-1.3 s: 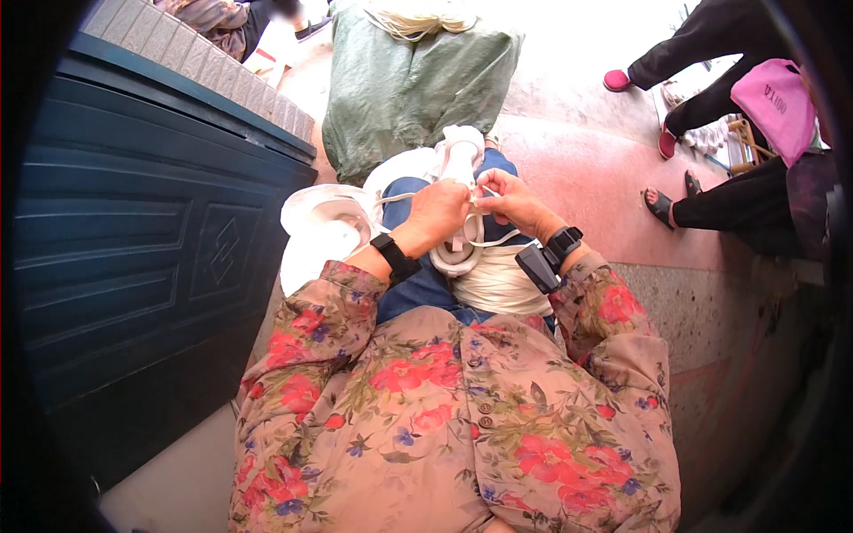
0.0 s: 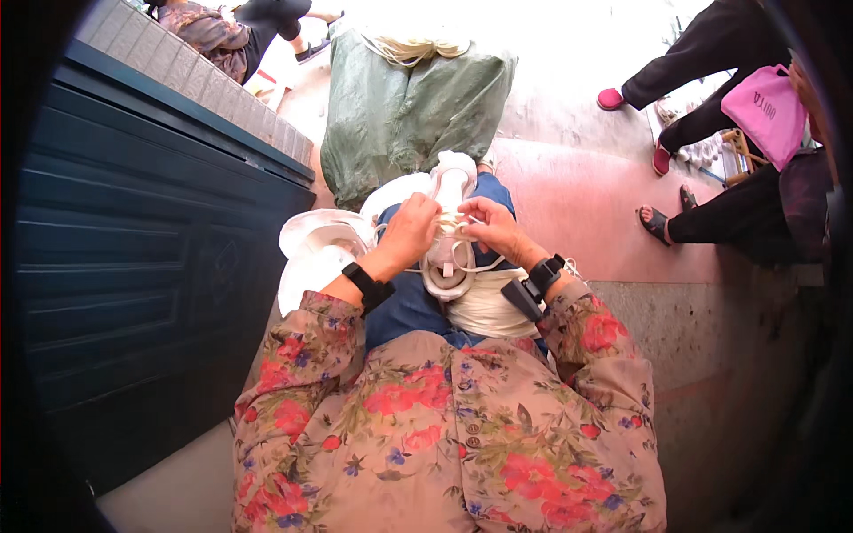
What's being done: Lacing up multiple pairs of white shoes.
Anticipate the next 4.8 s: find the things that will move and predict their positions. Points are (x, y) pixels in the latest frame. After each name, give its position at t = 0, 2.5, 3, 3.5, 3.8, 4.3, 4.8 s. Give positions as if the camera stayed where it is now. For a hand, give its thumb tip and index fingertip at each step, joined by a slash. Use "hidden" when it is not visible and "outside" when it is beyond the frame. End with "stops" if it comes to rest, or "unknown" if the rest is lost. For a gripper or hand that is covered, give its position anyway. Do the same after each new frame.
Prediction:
left hand: (435, 222)/(438, 210) (386, 164)/(396, 169) (413, 241)/(412, 247) (405, 244)/(406, 238) (407, 258)/(409, 257) (420, 247)/(420, 248) (423, 251)/(424, 250)
right hand: (465, 228)/(459, 211) (604, 134)/(596, 152) (486, 253)/(487, 253) (472, 251)/(473, 250) (472, 250)/(471, 249) (479, 246)/(480, 241) (479, 248)/(484, 245)

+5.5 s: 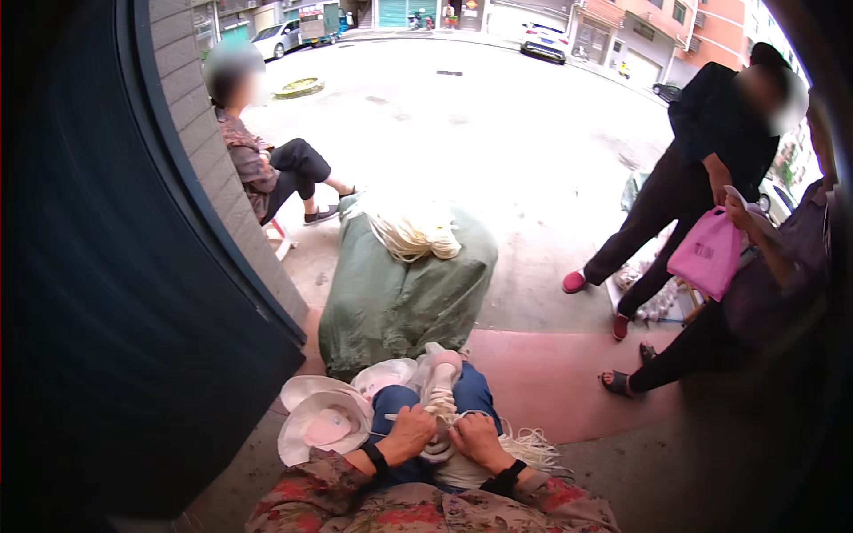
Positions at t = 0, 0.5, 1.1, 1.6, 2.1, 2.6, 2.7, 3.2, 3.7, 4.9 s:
stack of white shoe uppers: (324, 421) (324, 421) (324, 421) (324, 421) (342, 419) (323, 417) (322, 415) (323, 410) (306, 385) (327, 433)
white shoe upper: hidden hidden hidden hidden hidden hidden hidden (377, 395) (430, 389) (429, 410)
left hand: (429, 429)/(426, 427) (418, 426)/(412, 424) (422, 427)/(421, 423) (445, 409)/(443, 408) (343, 401)/(333, 376) (288, 424)/(290, 424) (289, 398)/(292, 395) (356, 416)/(356, 411) (352, 397)/(353, 394) (412, 463)/(419, 445)
right hand: (451, 433)/(459, 429) (453, 426)/(458, 424) (442, 426)/(442, 421) (453, 403)/(452, 402) (490, 386)/(485, 379) (399, 441)/(396, 431) (372, 448)/(371, 429) (380, 416)/(382, 407) (429, 414)/(419, 402) (460, 406)/(443, 406)

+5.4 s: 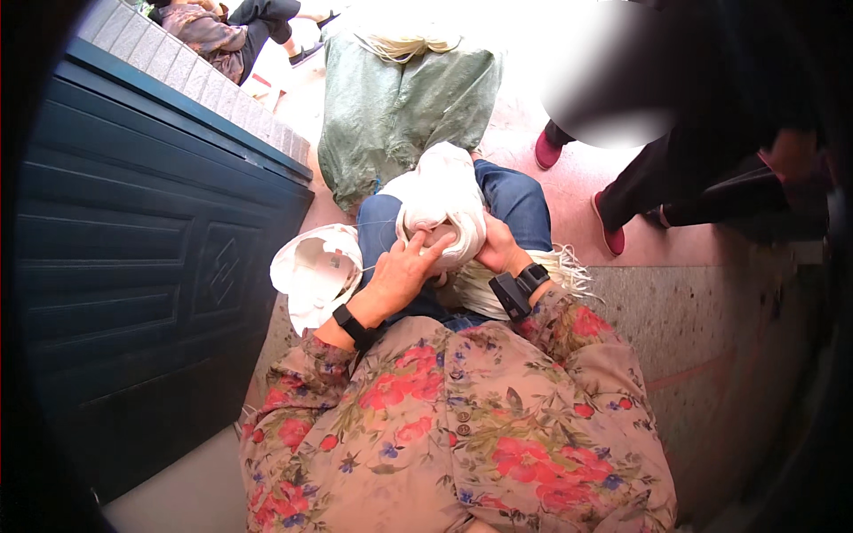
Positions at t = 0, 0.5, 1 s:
left hand: (431, 272)/(450, 238) (439, 265)/(468, 244) (440, 269)/(460, 258)
right hand: (479, 205)/(455, 204) (487, 210)/(477, 207) (455, 235)/(464, 220)

